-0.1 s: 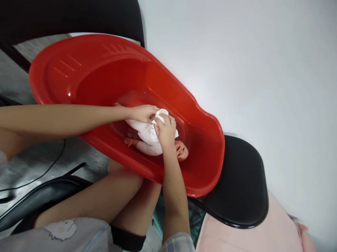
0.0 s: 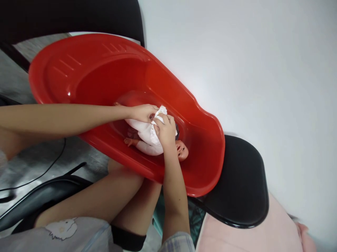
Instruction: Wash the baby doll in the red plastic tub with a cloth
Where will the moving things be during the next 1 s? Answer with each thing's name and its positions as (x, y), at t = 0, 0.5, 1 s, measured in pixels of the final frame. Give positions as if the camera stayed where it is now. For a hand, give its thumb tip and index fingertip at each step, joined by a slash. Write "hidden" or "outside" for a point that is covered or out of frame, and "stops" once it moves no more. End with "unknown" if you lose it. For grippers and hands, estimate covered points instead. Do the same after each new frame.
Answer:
white patterned diaper: (160, 125) (156, 129) (156, 133)
right hand: (155, 123)/(151, 120) (154, 121)/(154, 119) (158, 116)/(163, 120)

